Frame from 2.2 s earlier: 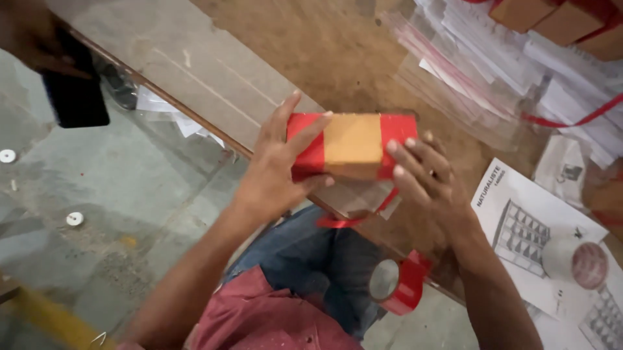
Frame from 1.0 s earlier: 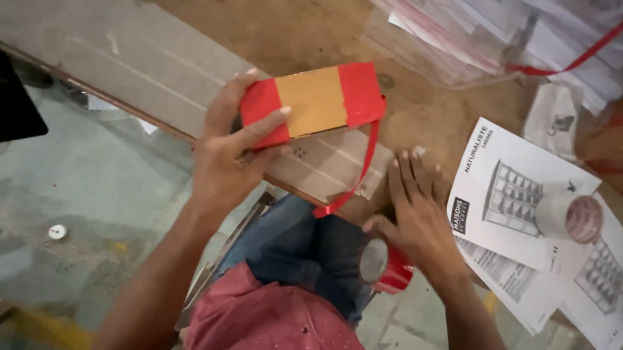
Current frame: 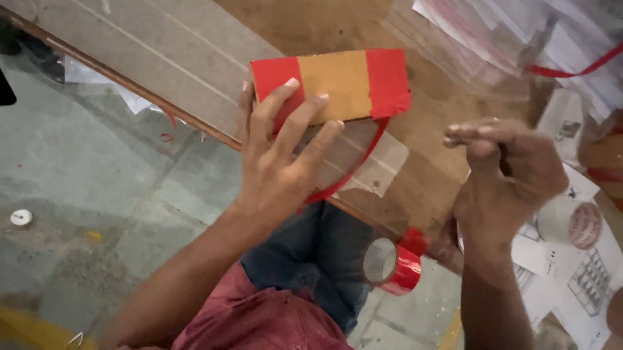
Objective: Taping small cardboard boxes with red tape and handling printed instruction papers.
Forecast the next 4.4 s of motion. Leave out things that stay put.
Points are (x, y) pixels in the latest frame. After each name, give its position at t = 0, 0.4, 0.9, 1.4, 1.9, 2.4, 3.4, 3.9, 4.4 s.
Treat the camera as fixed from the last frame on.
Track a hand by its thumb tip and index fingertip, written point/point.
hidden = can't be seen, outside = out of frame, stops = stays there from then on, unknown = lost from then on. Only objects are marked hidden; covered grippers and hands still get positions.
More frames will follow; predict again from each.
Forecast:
metal cutter blade: (465, 141) (414, 100) (414, 105) (337, 111) (345, 116) (343, 116) (338, 117) (295, 125) (341, 120)
left hand: (319, 142)/(333, 121) (322, 141)/(332, 120) (317, 137)/(322, 119) (295, 132)/(277, 81) (300, 134)/(279, 81) (299, 135)/(276, 81) (299, 135)/(276, 81) (301, 135)/(279, 78) (297, 141)/(274, 78)
right hand: (478, 135)/(482, 140) (443, 88)/(456, 87) (444, 93)/(454, 92) (351, 98)/(371, 97) (362, 97)/(382, 101) (357, 102)/(374, 104) (351, 99)/(361, 109) (301, 104)/(310, 114) (368, 98)/(359, 108)

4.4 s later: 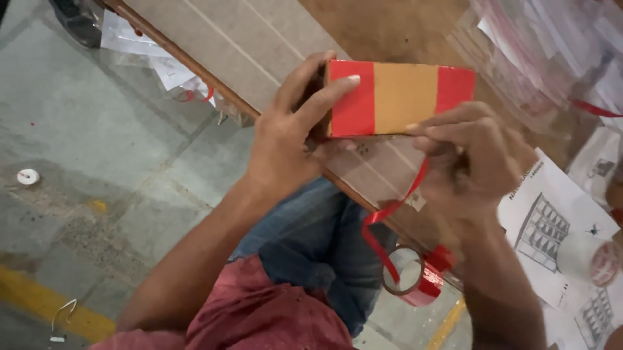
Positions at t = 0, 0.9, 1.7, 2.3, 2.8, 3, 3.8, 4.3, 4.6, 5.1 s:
small cardboard box with red tape bands and ribbon: (401, 99) (399, 105) (410, 108) (409, 105) (404, 103) (404, 107) (403, 107) (399, 103) (398, 108) (388, 138)
metal cutter blade: (409, 136) (416, 142) (407, 165) (410, 165) (429, 154) (416, 150) (392, 172) stops
left hand: (350, 147)/(352, 81) (349, 151)/(341, 69) (366, 135)/(350, 65) (369, 140)/(363, 80) (370, 141)/(358, 87) (374, 149)/(356, 98) (379, 143)/(375, 90) (372, 134)/(379, 93) (376, 149)/(382, 96) (342, 140)/(377, 116)
right hand: (446, 120)/(438, 130) (446, 134)/(441, 138) (406, 196)/(410, 195) (413, 193)/(418, 193) (459, 162)/(461, 162) (440, 149)/(443, 148) (402, 170)/(409, 160) (393, 173)/(403, 159) (396, 166)/(406, 155) (417, 172)/(413, 166)

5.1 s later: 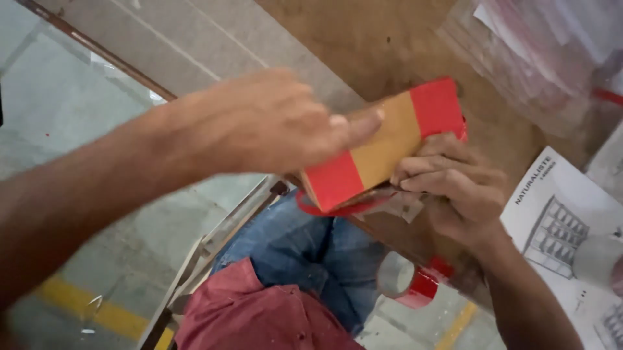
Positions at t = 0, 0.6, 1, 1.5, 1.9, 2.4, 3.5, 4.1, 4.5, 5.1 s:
small cardboard box with red tape bands and ribbon: (384, 144) (393, 130) (404, 125) (406, 120) (404, 122) (399, 124) (413, 136) (407, 131) (403, 121) (413, 125)
metal cutter blade: (393, 173) (393, 188) (391, 199) (398, 197) (406, 206) hidden (417, 194) (407, 185) (409, 178) (410, 188)
left hand: (330, 150)/(370, 120) (349, 190)/(357, 103) (348, 194)/(361, 98) (355, 184)/(365, 97) (356, 175)/(366, 108) (359, 168)/(363, 112) (364, 158)/(374, 124) (357, 163)/(368, 128) (358, 147)/(364, 123) (366, 153)/(374, 120)
right hand: (422, 180)/(414, 176) (408, 198)/(409, 189) (402, 214)/(402, 207) (408, 217)/(407, 206) (409, 222)/(426, 212) (413, 186)/(419, 171) (426, 204)/(433, 199) (425, 201)/(431, 198) (427, 199)/(429, 194) (410, 222)/(425, 203)

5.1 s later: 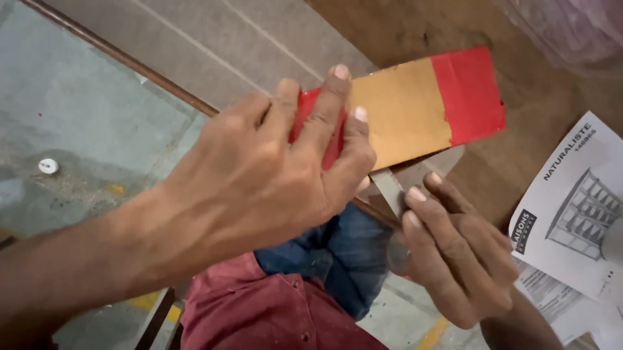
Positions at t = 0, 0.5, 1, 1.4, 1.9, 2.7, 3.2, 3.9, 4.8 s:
small cardboard box with red tape bands and ribbon: (397, 112) (398, 120) (396, 130) (393, 131) (390, 132) (373, 139) (415, 102) (411, 91) (392, 100)
metal cutter blade: (392, 194) (389, 195) (392, 198) (403, 197) (392, 193) (475, 155) (523, 134) (503, 131) (503, 131)
roll of red tape: (401, 255) (401, 255) (401, 255) (401, 255) (401, 255) (401, 255) (401, 255) (418, 256) (396, 298)
left hand: (341, 149)/(346, 108) (340, 157)/(348, 114) (330, 159)/(346, 122) (333, 162)/(345, 123) (330, 164)/(345, 121) (342, 201)/(360, 132) (364, 161)/(392, 112) (360, 152)/(382, 108) (358, 242)/(360, 203)
right hand: (400, 229)/(417, 206) (405, 225)/(415, 211) (432, 201)/(420, 185) (419, 202)/(419, 195) (416, 197)/(408, 185) (580, 232)/(577, 229) (522, 208)/(551, 179) (449, 253)/(468, 234) (431, 286)/(434, 293)

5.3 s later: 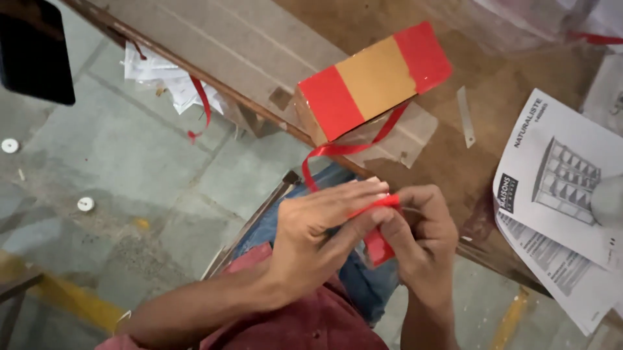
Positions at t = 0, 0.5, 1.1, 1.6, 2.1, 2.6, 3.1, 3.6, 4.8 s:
small cardboard box with red tape bands and ribbon: (374, 83) (374, 83) (374, 83) (374, 83) (377, 108) (372, 95) (374, 84) (322, 64) (370, 55)
roll of red tape: (375, 233) (376, 206) (372, 207) (375, 203) (373, 199) (377, 192) (376, 185) (338, 86) (346, 107)
left hand: (379, 219)/(381, 196) (343, 115)/(341, 98) (313, 78)/(315, 98) (289, 85)/(274, 36) (331, 196)/(347, 113) (340, 171)/(360, 134) (337, 152)/(351, 115) (300, 96)/(283, 60) (347, 119)/(273, 2)
right hand: (387, 215)/(397, 208) (371, 233)/(377, 218) (368, 201)/(369, 195) (365, 199)/(365, 195) (374, 201)/(375, 197) (386, 200)/(388, 185) (386, 186)/(385, 183) (324, 18)/(323, 27) (338, 51)/(333, 62)

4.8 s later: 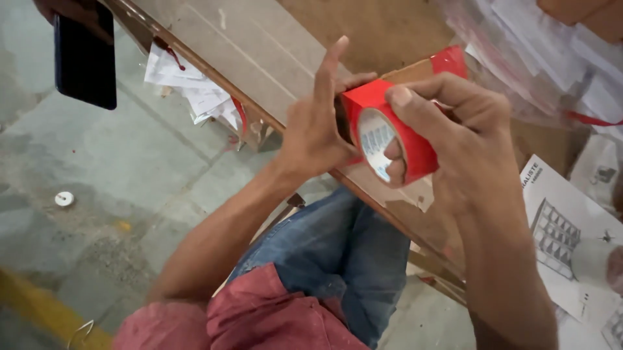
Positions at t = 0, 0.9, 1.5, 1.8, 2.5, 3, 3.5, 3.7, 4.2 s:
small cardboard box with red tape bands and ribbon: (401, 92) (403, 86) (405, 86) (389, 88) stops
metal cutter blade: (484, 169) (484, 169) (468, 172) (446, 199) (413, 120) (379, 96) (385, 103) (388, 114) (387, 130)
roll of red tape: (394, 141) (377, 179) (371, 169) (371, 169) (378, 174) (375, 175) (375, 176) (379, 178) (379, 182)
left hand: (376, 147)/(335, 37) (361, 135)/(391, 102) (342, 129)/(395, 100) (337, 150)/(342, 88) (401, 175)/(348, 106) (392, 176)/(345, 112) (396, 184)/(370, 150) (395, 186)/(368, 145) (397, 189)/(368, 150)
right hand: (401, 94)/(389, 100) (382, 140)/(369, 141) (435, 219)/(474, 185) (414, 243)/(452, 215) (438, 122)/(441, 121) (402, 94)/(412, 98) (407, 99)/(416, 103) (407, 112)/(415, 116) (421, 123)/(410, 123)

